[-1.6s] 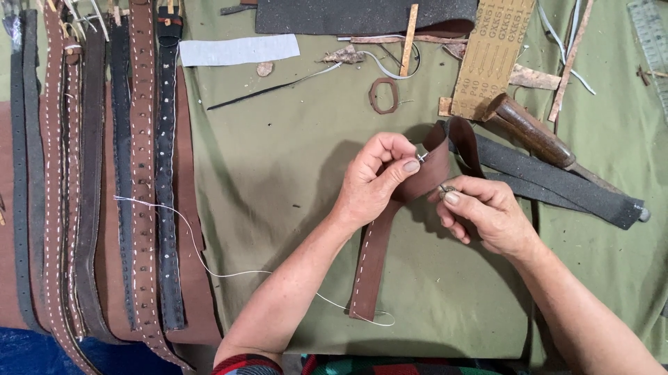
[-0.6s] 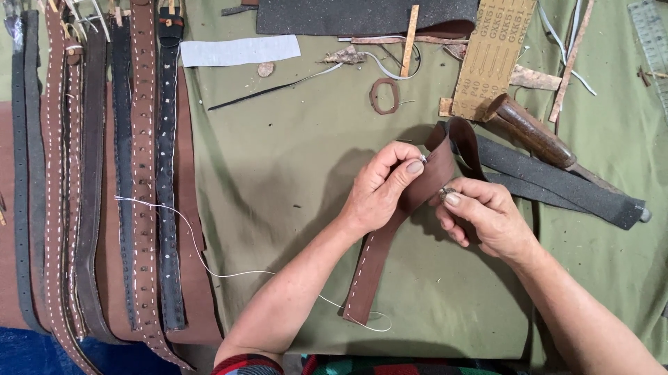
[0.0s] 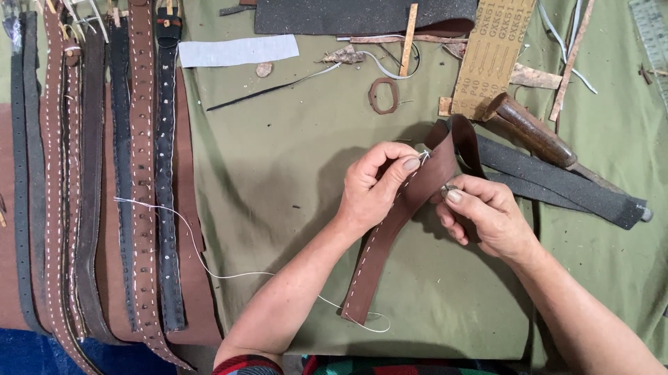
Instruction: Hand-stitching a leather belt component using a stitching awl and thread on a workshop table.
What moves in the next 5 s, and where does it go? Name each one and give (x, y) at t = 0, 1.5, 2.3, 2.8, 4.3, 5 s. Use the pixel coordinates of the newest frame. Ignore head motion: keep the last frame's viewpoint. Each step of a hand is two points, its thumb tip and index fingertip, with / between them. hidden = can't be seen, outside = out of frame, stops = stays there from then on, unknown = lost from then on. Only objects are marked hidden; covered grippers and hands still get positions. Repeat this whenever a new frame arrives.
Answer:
long white thread: (329, 302) (318, 295) (324, 300) (323, 300) (327, 276) (324, 312)
left hand: (415, 161)/(418, 162) (396, 174)/(398, 167) (392, 153)/(406, 133) (399, 154)/(403, 155) (402, 172)/(396, 185) (406, 158)/(409, 150)
right hand: (452, 195)/(443, 206) (446, 191)/(438, 203) (446, 191)/(438, 200) (455, 188)/(446, 197) (451, 190)/(442, 199) (434, 193)/(429, 207)

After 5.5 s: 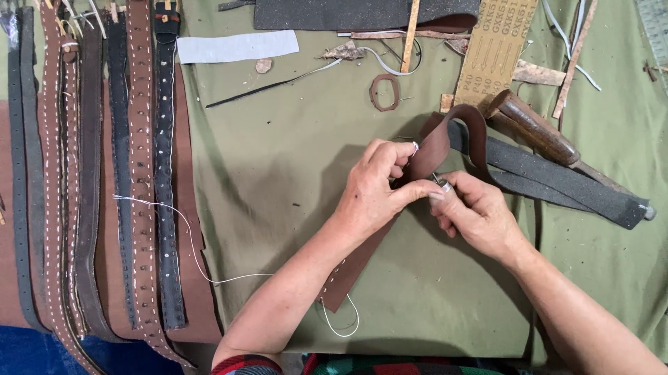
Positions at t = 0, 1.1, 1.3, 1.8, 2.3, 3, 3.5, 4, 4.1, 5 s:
brown and black leather strap being stitched: (433, 146) (418, 143) (418, 139) (414, 136) (409, 117) stops
stitching awl with pale wooden handle: (443, 184) (428, 196) (431, 191) (438, 192) (438, 186) (438, 185) (437, 186) (434, 188) (434, 190) (440, 186)
long white thread: (326, 309) (331, 281) (334, 283) (326, 278) (333, 275) (333, 280) stops
left hand: (438, 188)/(412, 149) (390, 148)/(388, 158) (395, 147)/(391, 156) (386, 148)/(404, 143) (400, 158)/(412, 136) (397, 154)/(407, 133) (394, 147)/(405, 130) (395, 147)/(406, 134) (393, 145)/(402, 132) (401, 155)/(409, 138)
right hand: (434, 189)/(430, 199) (420, 205)/(414, 209) (424, 212)/(421, 201) (443, 197)/(433, 199) (429, 206)/(437, 175) (430, 205)/(434, 174) (448, 177)/(426, 183) (426, 206)/(428, 175) (425, 208)/(427, 176) (433, 201)/(438, 176)

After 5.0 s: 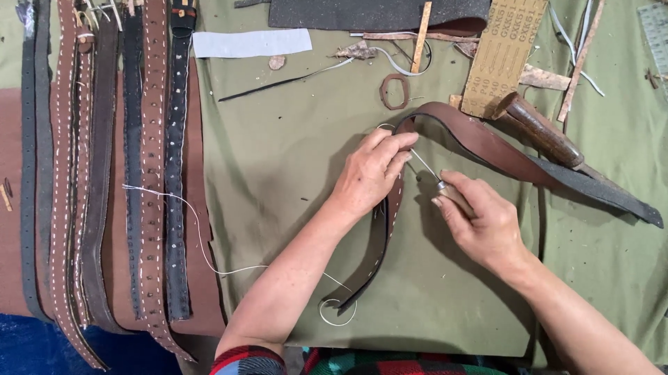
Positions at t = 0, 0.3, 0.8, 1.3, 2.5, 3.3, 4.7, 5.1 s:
brown and black leather strap being stitched: (415, 115) (414, 116) (416, 119) (394, 105) (402, 113) (411, 117) (424, 125) (463, 194)
stitching awl with pale wooden handle: (444, 187) (444, 189) (441, 187) (424, 227) (446, 187) (446, 189) (448, 195) hidden
long white thread: (336, 281) (336, 281) (336, 281) (336, 279) (340, 283) (339, 285) (341, 288) (348, 295)
left hand: (407, 156)/(415, 139) (404, 155)/(412, 139) (402, 155)/(415, 145) (381, 136)/(387, 122) (402, 151)/(384, 100) (408, 152)/(407, 136) (416, 159)/(411, 155) (424, 184)/(443, 177)
right hand: (437, 202)/(442, 177) (453, 192)/(440, 178) (447, 192)/(434, 172) (420, 248)/(419, 216) (437, 195)/(438, 174) (440, 196)/(440, 177) (435, 207)/(443, 180) (438, 206)/(442, 194)

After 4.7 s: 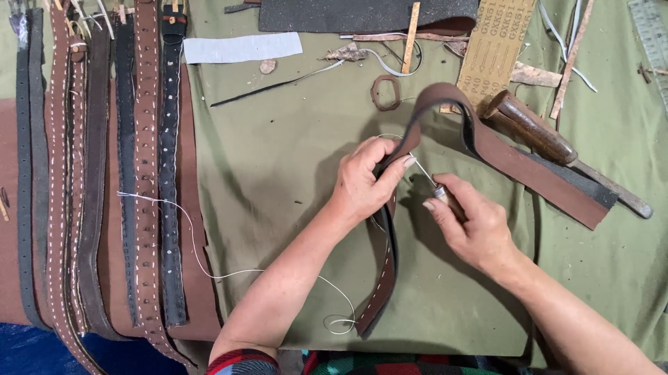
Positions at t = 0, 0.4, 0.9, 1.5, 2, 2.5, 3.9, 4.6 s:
brown and black leather strap being stitched: (414, 123) (455, 191) (497, 214) (513, 217) (518, 226) (528, 223) (533, 227) (455, 214)
long white thread: (336, 289) (343, 295) (353, 316) (356, 322) (357, 324) (353, 333) (360, 330) (347, 318)
left hand: (407, 157)/(402, 153) (415, 182)/(433, 175) (458, 213)/(477, 215) (471, 231)/(480, 237) (470, 229)/(479, 240) (480, 230)/(485, 240) (482, 232)/(489, 245) (441, 215)/(456, 182)
right hand: (429, 205)/(436, 178) (432, 204)/(435, 192) (520, 243)/(468, 165) (496, 202)/(458, 203) (495, 206)/(462, 217) (507, 201)/(453, 205) (512, 201)/(462, 193) (477, 200)/(453, 218)

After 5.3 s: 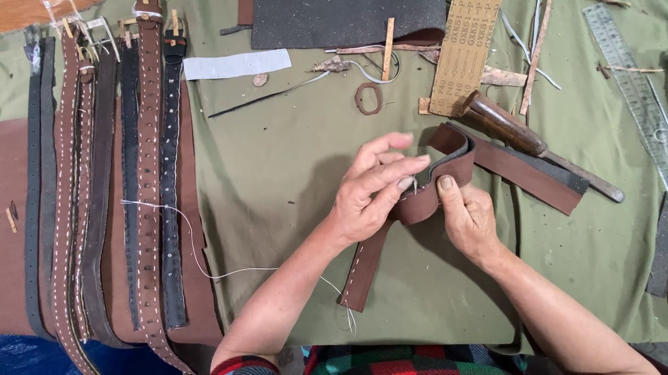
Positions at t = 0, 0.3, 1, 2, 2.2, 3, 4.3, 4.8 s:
brown and black leather strap being stitched: (430, 195) (429, 195) (428, 197) (420, 201) (419, 203) (418, 202) (431, 188) (433, 181)
left hand: (407, 175)/(424, 159) (412, 181)/(423, 174) (400, 188)/(410, 181) (408, 186)/(413, 179) (413, 193)/(416, 186) (408, 190)/(410, 186) (409, 198)/(406, 203) (430, 195)/(413, 166)
right hand: (450, 183)/(442, 209) (449, 184)/(440, 208) (450, 185)/(442, 208) (441, 188)/(435, 211) (440, 189)/(437, 212) (435, 190)/(436, 214) (450, 178)/(441, 204) (451, 176)/(442, 204)

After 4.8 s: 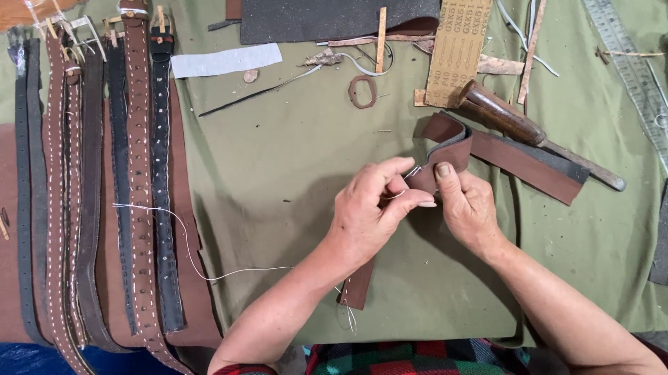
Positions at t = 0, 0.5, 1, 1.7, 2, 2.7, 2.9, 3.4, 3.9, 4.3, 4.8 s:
brown and black leather strap being stitched: (429, 175) (428, 164) (397, 132) (380, 125) (377, 119) (370, 122) (369, 121) (368, 119) (360, 115) (359, 114) (364, 114)
long white thread: (338, 291) (340, 294) (319, 278) (325, 285) (320, 284) (323, 283) (323, 282) (324, 281) (323, 281) stops
left hand: (426, 190)/(407, 161) (420, 186)/(408, 155) (377, 150)/(374, 149) (366, 145)/(361, 147) (365, 146)/(376, 126) (374, 158)/(382, 144) (372, 155)/(381, 143) (369, 152)/(378, 138) (366, 150)/(371, 130) (366, 151)/(367, 126) (373, 154)/(376, 129)
right hand: (447, 169)/(439, 198) (440, 173)/(434, 186) (399, 198)/(401, 177) (412, 186)/(399, 185) (419, 184)/(401, 179) (409, 201)/(407, 172) (417, 183)/(399, 185) (416, 185)/(403, 179) (409, 203)/(407, 175) (419, 196)/(413, 181) (419, 183)/(409, 189)

